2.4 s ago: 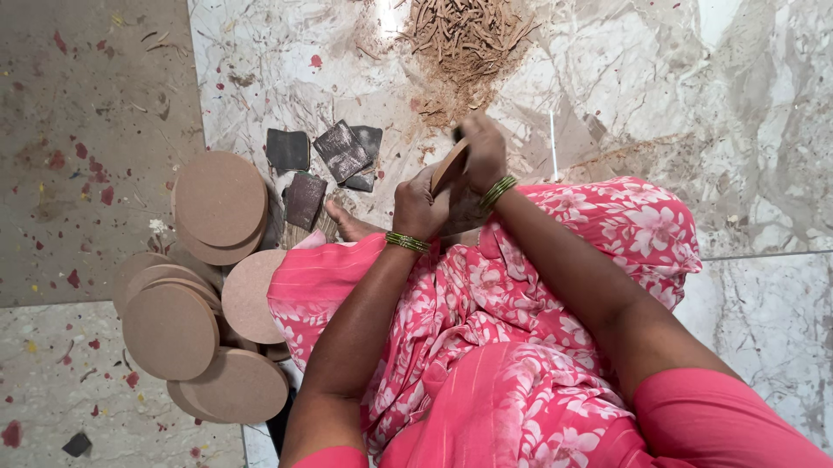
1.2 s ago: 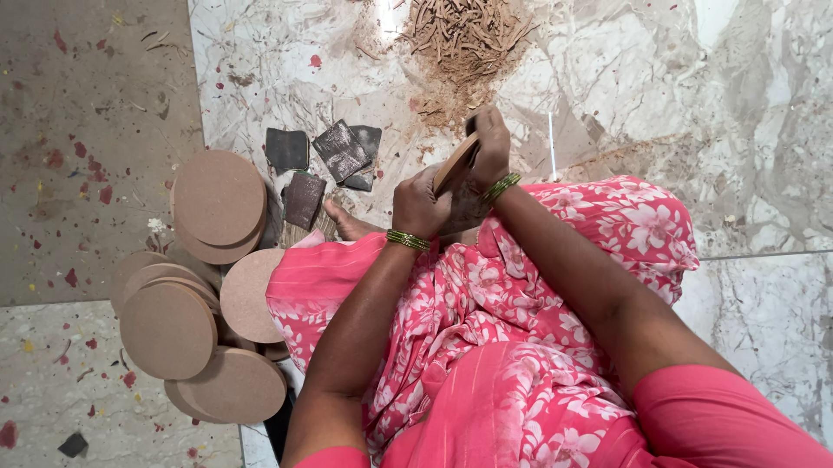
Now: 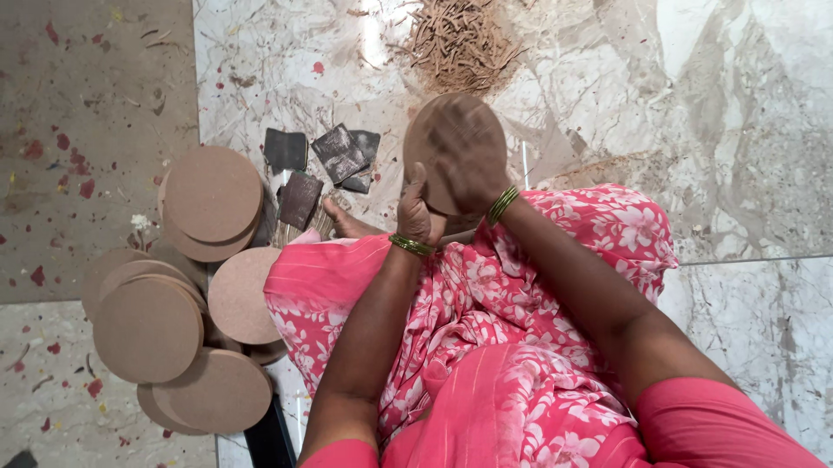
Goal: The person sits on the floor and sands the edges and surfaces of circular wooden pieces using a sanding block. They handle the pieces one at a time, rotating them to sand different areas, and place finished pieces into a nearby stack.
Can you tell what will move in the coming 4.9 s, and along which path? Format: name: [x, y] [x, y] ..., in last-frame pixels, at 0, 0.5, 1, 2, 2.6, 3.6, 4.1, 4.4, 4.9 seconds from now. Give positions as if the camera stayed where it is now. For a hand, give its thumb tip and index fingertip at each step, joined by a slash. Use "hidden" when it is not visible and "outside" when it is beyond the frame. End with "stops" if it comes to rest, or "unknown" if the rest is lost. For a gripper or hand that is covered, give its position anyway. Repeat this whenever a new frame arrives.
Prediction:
round brown wooden disc: [453, 153] [449, 158] [441, 159] [463, 158] [461, 185] [471, 181] [463, 184] [449, 191] [443, 192]
dark sandpaper piece: hidden hidden hidden [478, 114] [475, 125] [452, 140] [486, 142] [472, 143] [459, 143]
left hand: [415, 166]/[428, 147] [412, 168]/[423, 150] [399, 164]/[392, 156] [447, 185]/[446, 168] [461, 212]/[465, 185] [463, 205]/[462, 169] [442, 183]/[440, 159] [425, 170]/[423, 155] [437, 179]/[422, 164]
right hand: [442, 153]/[439, 106] [466, 136]/[469, 99] [449, 172]/[441, 151] [469, 138]/[481, 93] [476, 142]/[476, 106] [456, 155]/[439, 134] [486, 130]/[498, 114] [466, 140]/[466, 123] [453, 153]/[456, 134]

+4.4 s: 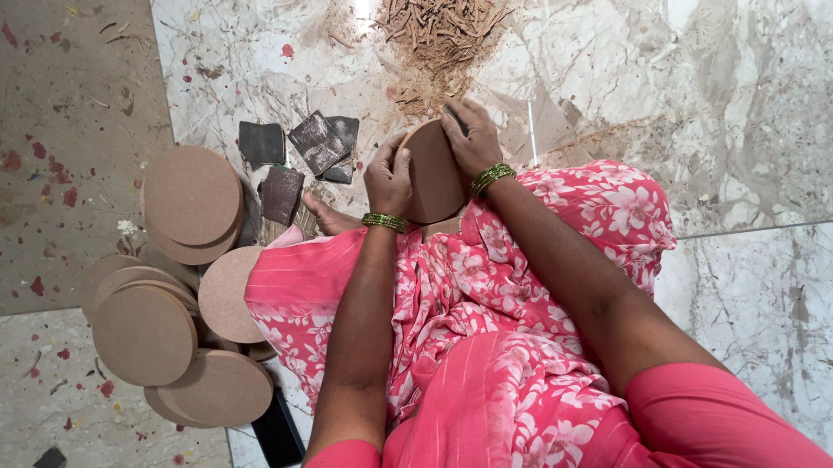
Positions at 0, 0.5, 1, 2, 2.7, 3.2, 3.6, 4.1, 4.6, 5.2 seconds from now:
dark sandpaper piece: [454, 118] [439, 120] [441, 126] [431, 121] [435, 118] [437, 118] [444, 117] [446, 116] [429, 119] [458, 105]
left hand: [406, 151]/[403, 135] [420, 160]/[403, 145] [423, 161]/[407, 144] [423, 159]/[407, 143] [423, 157]/[406, 143] [423, 159]/[405, 144] [424, 160]/[407, 145] [423, 159]/[409, 146] stops
right hand: [447, 116]/[447, 97] [432, 132]/[435, 110] [435, 140]/[447, 112] [429, 146]/[421, 121] [428, 146]/[421, 122] [433, 141]/[426, 119] [440, 135]/[435, 113] [432, 143]/[423, 123] [434, 149]/[421, 130] [441, 140]/[431, 118]

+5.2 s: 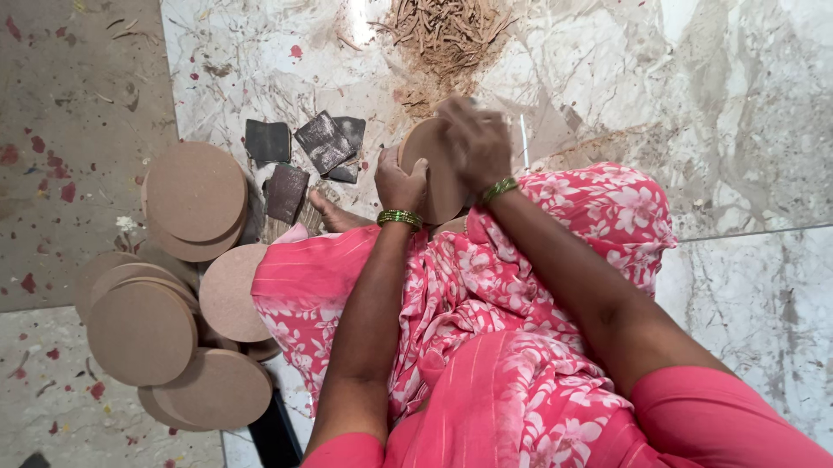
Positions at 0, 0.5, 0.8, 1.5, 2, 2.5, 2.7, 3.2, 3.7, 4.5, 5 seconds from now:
round brown wooden disc: [433, 170] [435, 156] [440, 173] [438, 167] [445, 151] [447, 168] [439, 165] [436, 168] [439, 167] [443, 164] [89, 286]
dark sandpaper piece: [463, 108] [465, 112] [431, 121] [435, 118] [462, 106] [463, 122] [437, 112] [430, 123] [428, 119] [472, 125] [497, 124]
left hand: [422, 158]/[407, 143] [410, 158]/[396, 144] [424, 163]/[414, 144] [426, 162]/[416, 142] [430, 164]/[419, 137] [427, 166]/[421, 141] [426, 165]/[421, 150] [428, 167]/[419, 149] [426, 165]/[420, 142] [426, 160]/[417, 137] [133, 287]/[91, 256]
right hand: [446, 142]/[437, 120] [472, 117]/[466, 98] [430, 150]/[420, 123] [436, 150]/[425, 128] [466, 117]/[459, 99] [464, 122]/[460, 103] [441, 150]/[431, 127] [432, 154]/[424, 130] [434, 157]/[417, 139] [481, 122]/[473, 108] [513, 116]/[503, 104]

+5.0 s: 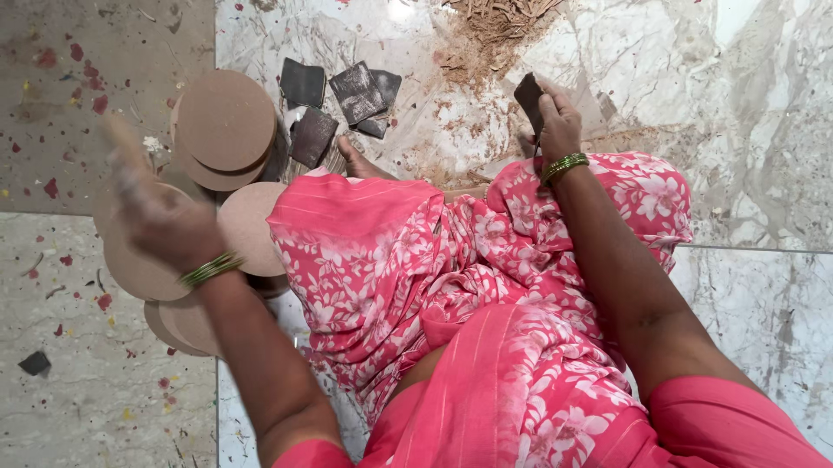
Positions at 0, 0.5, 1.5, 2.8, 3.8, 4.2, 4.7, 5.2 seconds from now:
round brown wooden disc: [131, 159] [146, 260] [153, 250] stops
dark sandpaper piece: [528, 100] [520, 104] [502, 106] [454, 95] [484, 88] [495, 107] [490, 97] [486, 102]
round brown wooden disc: [225, 120] [225, 120] [221, 126] [459, 136] [454, 133] [455, 131] [449, 133] [452, 142]
left hand: [158, 193]/[123, 153] [182, 251]/[150, 230] [270, 160]/[208, 126] [439, 133]/[435, 107] [440, 134]/[439, 105] [441, 135]/[435, 100] [439, 134]/[436, 113] [445, 138]/[439, 109]
right hand: [546, 94]/[538, 81] [531, 102]/[524, 88] [514, 107]/[505, 96] [456, 134]/[444, 104] [465, 124]/[458, 94] [487, 113]/[491, 91] [486, 102]/[494, 76] [479, 115]/[480, 92]

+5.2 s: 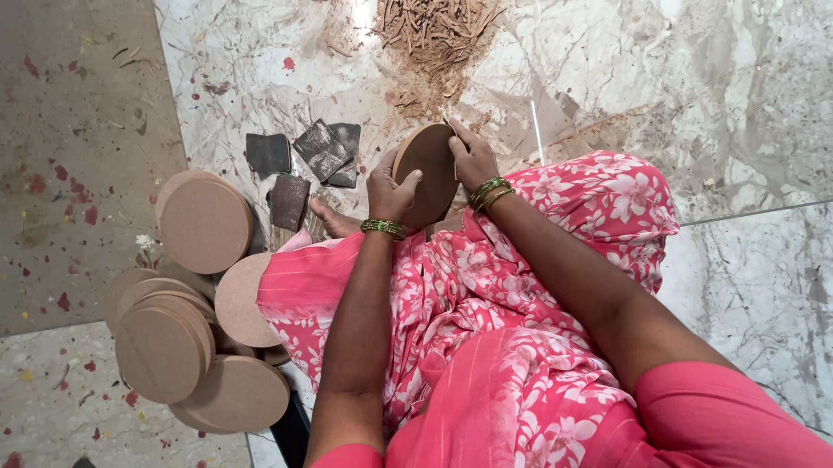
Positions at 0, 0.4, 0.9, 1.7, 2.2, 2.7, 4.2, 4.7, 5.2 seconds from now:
dark sandpaper piece: [452, 127] [444, 124] [417, 126] [457, 124] [455, 132] [446, 122] [436, 117] [456, 122] [450, 121]
right hand: [447, 142]/[444, 118] [443, 145]/[441, 118] [426, 163]/[413, 134] [454, 125]/[455, 101] [442, 139]/[444, 110] [436, 142]/[432, 109] [432, 146]/[424, 115] [453, 123]/[453, 99] [441, 138]/[441, 108]

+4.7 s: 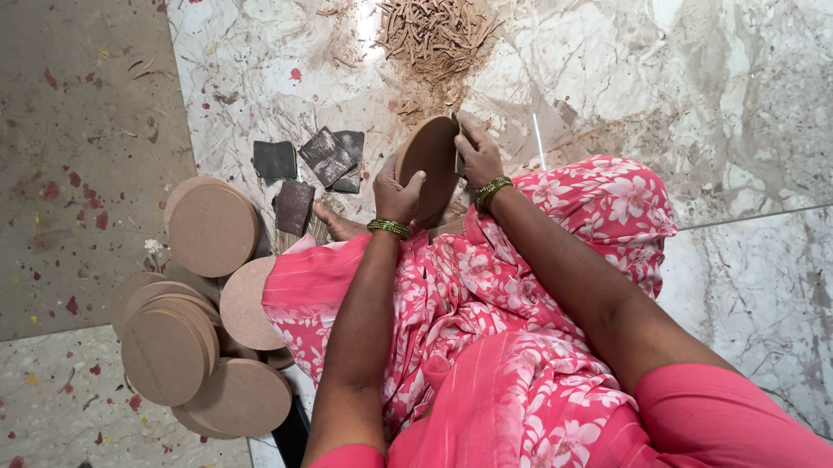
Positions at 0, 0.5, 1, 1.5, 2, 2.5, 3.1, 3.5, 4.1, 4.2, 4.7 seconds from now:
dark sandpaper piece: [458, 130] [452, 129] [444, 127] [416, 132] [457, 118] [459, 127] [438, 119] [460, 133] [437, 118] [457, 130] [440, 125]
right hand: [455, 131]/[456, 108] [444, 146]/[444, 117] [438, 152]/[434, 121] [431, 168]/[415, 143] [456, 124]/[456, 101] [450, 137]/[451, 107] [439, 150]/[432, 122] [454, 136]/[456, 115] [439, 152]/[435, 122] [449, 139]/[453, 108] [436, 153]/[429, 122]

